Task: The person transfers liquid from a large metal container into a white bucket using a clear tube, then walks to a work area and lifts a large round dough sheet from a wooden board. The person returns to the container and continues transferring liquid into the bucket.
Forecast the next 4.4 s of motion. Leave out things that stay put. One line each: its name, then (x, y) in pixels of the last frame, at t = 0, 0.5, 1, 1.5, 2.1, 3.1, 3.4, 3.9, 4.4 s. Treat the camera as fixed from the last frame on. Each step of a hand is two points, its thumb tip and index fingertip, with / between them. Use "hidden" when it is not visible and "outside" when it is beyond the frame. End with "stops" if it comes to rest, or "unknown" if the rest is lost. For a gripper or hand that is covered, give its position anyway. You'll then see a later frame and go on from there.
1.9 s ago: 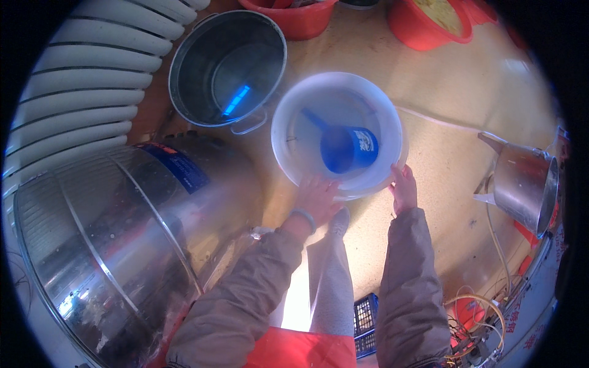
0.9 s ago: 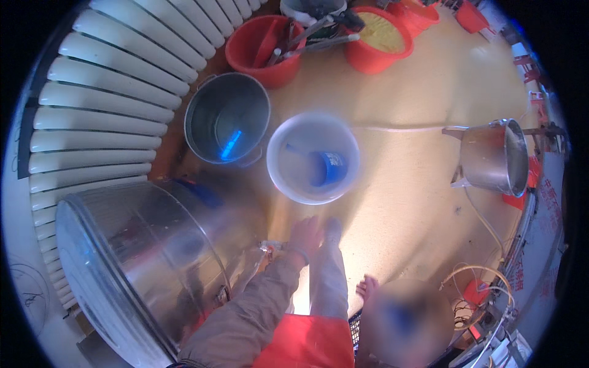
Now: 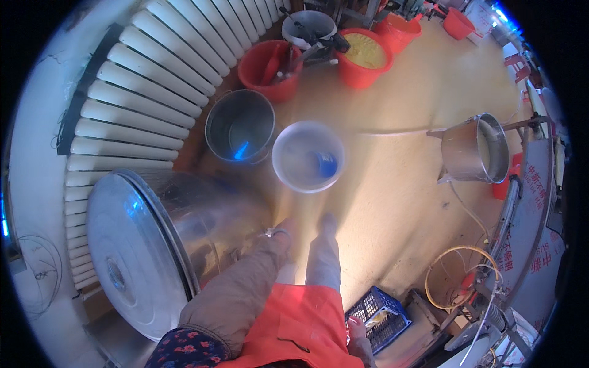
clear flexible tube: (347, 161) (345, 161) (345, 165) (346, 189) (341, 210) (320, 199) stops
left hand: (296, 229)/(295, 228) (326, 186)/(322, 179) (332, 185)/(328, 185) (341, 192)/(339, 187) (292, 186)/(294, 185) (296, 192)/(299, 188) stops
right hand: (348, 322)/(350, 318) (361, 318)/(362, 314) (364, 314)/(363, 313) (353, 200)/(347, 202) (351, 193)/(349, 193) (323, 204)/(324, 201) (309, 207)/(311, 198) (310, 206)/(312, 205) (312, 204)/(314, 206)

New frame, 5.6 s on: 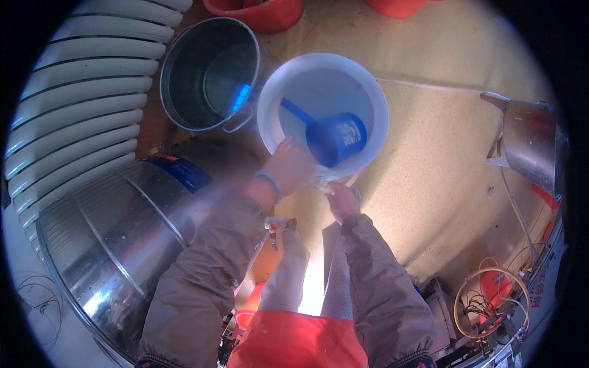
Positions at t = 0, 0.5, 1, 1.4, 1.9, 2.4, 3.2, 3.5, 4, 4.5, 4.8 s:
left hand: (305, 180)/(308, 171) (308, 177)/(316, 173) (311, 174)/(319, 174) (314, 173)/(326, 169) (301, 187)/(299, 174) (271, 295)/(264, 283) (264, 298)/(261, 287) (264, 311)/(259, 302) (298, 307)/(297, 299) (281, 339)/(281, 332) (295, 329)/(293, 322)
right hand: (327, 196)/(330, 186) (325, 198)/(330, 181) (327, 200)/(333, 183) (333, 205)/(338, 190) (361, 249)/(366, 238) (393, 348)/(385, 343) outside outside outside outside outside

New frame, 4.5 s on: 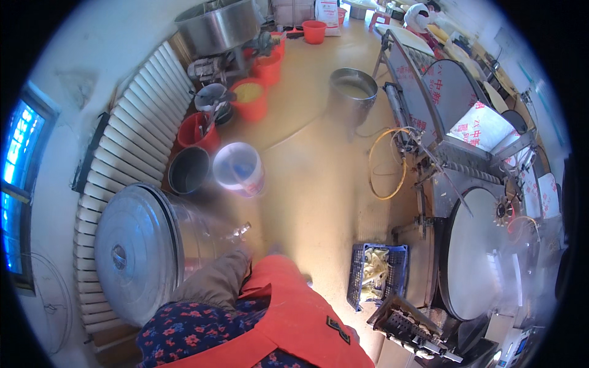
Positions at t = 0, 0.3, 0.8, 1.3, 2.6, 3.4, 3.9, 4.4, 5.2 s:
left hand: (252, 253)/(252, 252) (259, 245)/(258, 245) (306, 266)/(304, 266) (282, 260)/(278, 259) (256, 179)/(258, 182) (261, 65)/(260, 67) (292, 35)/(292, 37) (289, 30)/(288, 32) (341, 2)/(341, 3)
right hand: (344, 330)/(343, 327) (335, 345)/(334, 342) (332, 351)/(331, 349) (342, 351)/(340, 349) (365, 154)/(365, 158) (344, 57)/(344, 61) (346, 44)/(346, 47) (358, 22)/(358, 23) (368, 10)/(368, 11)

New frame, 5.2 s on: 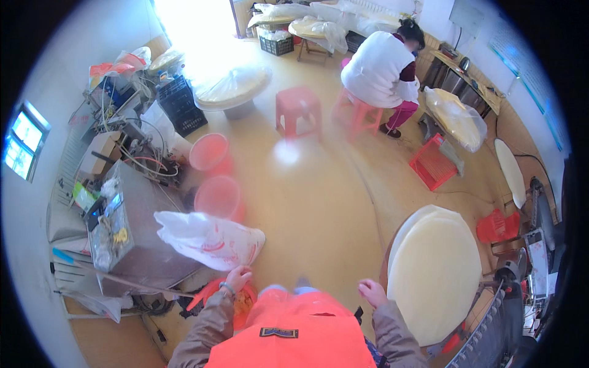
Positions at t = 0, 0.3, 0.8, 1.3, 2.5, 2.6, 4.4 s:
left hand: (250, 273)/(250, 270) (227, 239)/(228, 238) (244, 121)/(244, 119) (207, 141)/(208, 143) (249, 77)/(249, 78) (251, 75)/(251, 76) (200, 27)/(200, 28)
right hand: (361, 287)/(359, 285) (335, 206)/(334, 205) (331, 151)/(330, 154) (285, 75)/(284, 77) (304, 38)/(303, 40) (302, 36)/(302, 38) (232, 12)/(231, 13)

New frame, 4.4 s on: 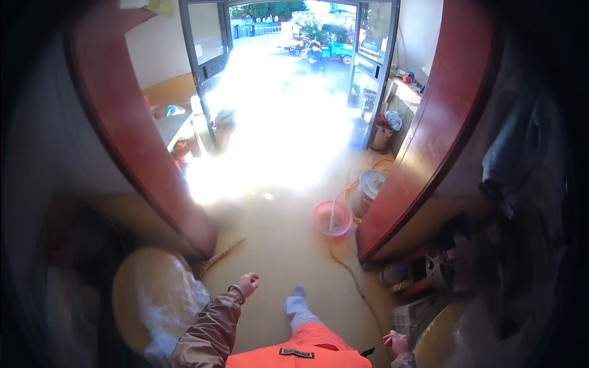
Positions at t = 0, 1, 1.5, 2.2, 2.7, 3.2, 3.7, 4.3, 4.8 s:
left hand: (256, 280)/(255, 276) (342, 120)/(342, 122) (416, 119)/(418, 119) (438, 116)/(440, 118) (404, 129)/(405, 131) (347, 160)/(346, 159) (338, 211)/(335, 211) (348, 304)/(349, 303) outside
right hand: (393, 326)/(385, 338) (412, 143)/(417, 151) (347, 151)/(346, 160) (333, 121)/(332, 123) (312, 127)/(311, 129) (273, 141)/(273, 144) (239, 196)/(239, 199) (220, 319)/(222, 321) outside

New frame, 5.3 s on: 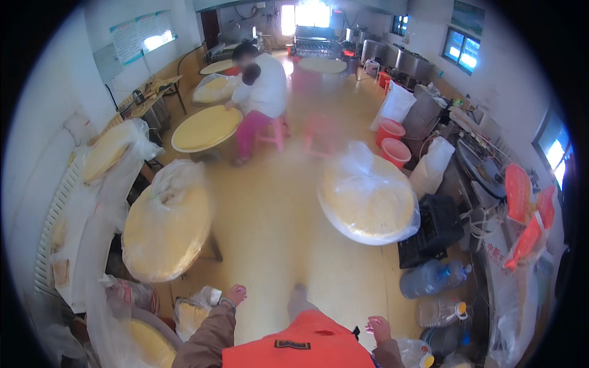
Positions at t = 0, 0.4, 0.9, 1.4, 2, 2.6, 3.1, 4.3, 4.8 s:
left hand: (242, 289)/(244, 293) (224, 273)/(223, 276) (253, 152)/(253, 154) (267, 122)/(266, 126) (283, 102)/(282, 104) (300, 92)/(300, 94) (304, 87)/(302, 90) (329, 70)/(330, 71) (322, 79)/(321, 81)
right hand: (372, 322)/(370, 321) (337, 195)/(335, 197) (332, 155)/(331, 157) (326, 112)/(325, 114) (330, 106)/(330, 108) (339, 98)/(339, 99) (351, 87)/(351, 88) (372, 68)/(372, 69) (364, 68)/(364, 69)

